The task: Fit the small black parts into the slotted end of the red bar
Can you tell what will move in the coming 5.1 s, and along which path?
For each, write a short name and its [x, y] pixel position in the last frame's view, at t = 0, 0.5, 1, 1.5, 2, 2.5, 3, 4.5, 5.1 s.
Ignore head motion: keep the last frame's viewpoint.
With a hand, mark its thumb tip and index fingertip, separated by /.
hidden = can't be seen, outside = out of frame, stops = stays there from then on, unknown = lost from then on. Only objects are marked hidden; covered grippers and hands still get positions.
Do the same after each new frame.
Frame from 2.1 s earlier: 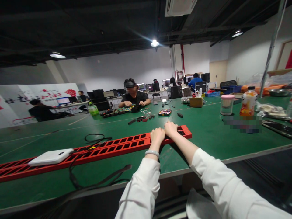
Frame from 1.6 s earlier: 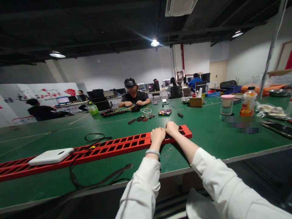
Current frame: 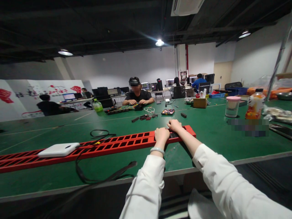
black plastic connector part: hidden hidden hidden [172, 126] [183, 128] [185, 124] [185, 117] [189, 124] [189, 124]

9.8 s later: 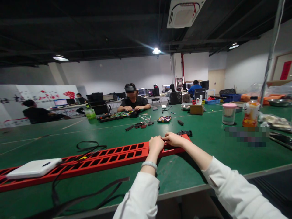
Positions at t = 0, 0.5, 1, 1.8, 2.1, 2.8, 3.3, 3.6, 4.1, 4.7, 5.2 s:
right hand: [165, 143]/[162, 142] [165, 142]/[161, 141] [165, 142]/[161, 141] [165, 142]/[162, 142] [165, 140]/[163, 140] [165, 141]/[163, 143] [166, 139]/[165, 140] [170, 135]/[168, 135] [165, 139]/[164, 139] [165, 139]/[165, 140] [165, 137]/[167, 140]

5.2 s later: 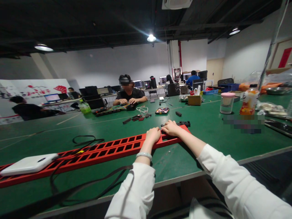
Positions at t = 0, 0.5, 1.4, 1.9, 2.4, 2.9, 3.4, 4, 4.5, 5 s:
right hand: [162, 129]/[164, 131] [163, 128]/[164, 130] [167, 131]/[167, 128] [166, 132]/[168, 129] [166, 133]/[167, 130] [165, 133]/[166, 130] [165, 133]/[167, 131] [165, 134]/[166, 131] [165, 134]/[166, 132] [168, 131]/[165, 132]

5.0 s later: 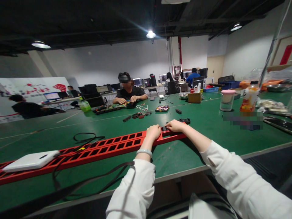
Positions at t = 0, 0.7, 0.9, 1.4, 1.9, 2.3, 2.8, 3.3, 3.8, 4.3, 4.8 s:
left hand: [160, 127]/[159, 130] [160, 127]/[159, 130] [160, 127]/[159, 130] [160, 127]/[159, 130] [160, 128]/[159, 130] [159, 128]/[159, 130] [160, 128]/[159, 130] [161, 128]/[162, 128] [169, 130]/[170, 128] stops
right hand: [167, 128]/[165, 129] [172, 123]/[169, 123] [170, 125]/[166, 124] [168, 126]/[166, 127] [168, 126]/[167, 128] [170, 124]/[166, 124] [169, 127]/[168, 125] [170, 129]/[166, 123] [170, 131]/[166, 124] [170, 131]/[166, 125] [170, 129]/[166, 127]

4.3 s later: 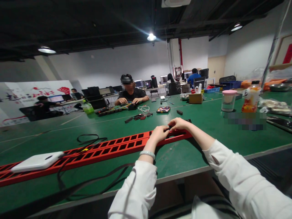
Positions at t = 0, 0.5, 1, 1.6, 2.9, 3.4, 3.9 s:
right hand: [172, 131]/[168, 126] [172, 130]/[168, 128] [172, 130]/[168, 129] [172, 129]/[169, 129] [169, 126]/[170, 127] stops

